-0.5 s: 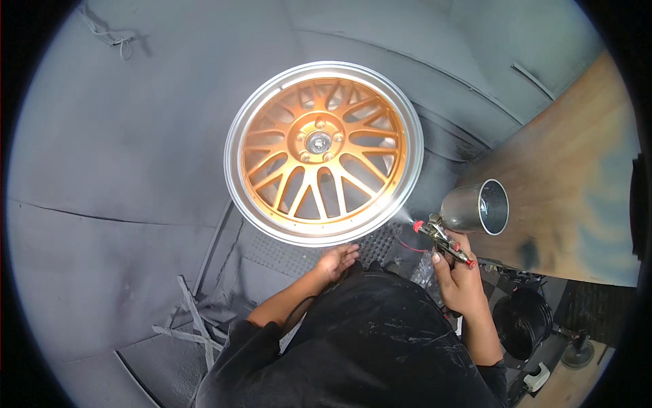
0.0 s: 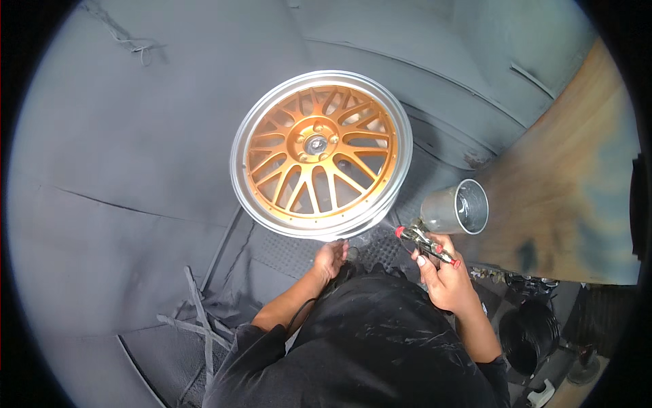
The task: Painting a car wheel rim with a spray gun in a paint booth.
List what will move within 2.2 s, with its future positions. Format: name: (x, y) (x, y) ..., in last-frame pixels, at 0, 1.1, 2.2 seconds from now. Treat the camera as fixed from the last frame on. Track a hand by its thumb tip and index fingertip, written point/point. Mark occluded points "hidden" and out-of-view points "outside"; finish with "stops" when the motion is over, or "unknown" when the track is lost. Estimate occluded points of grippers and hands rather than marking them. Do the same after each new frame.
gold and silver wheel rim: (319, 152) (287, 152) (265, 143)
metal spray gun with paint cup: (427, 238) (378, 154) (330, 111)
left hand: (340, 241)/(344, 239) (320, 273)/(324, 268) (272, 193)/(281, 191)
right hand: (421, 259)/(424, 240) (379, 186)/(371, 164) (324, 133)/(328, 120)

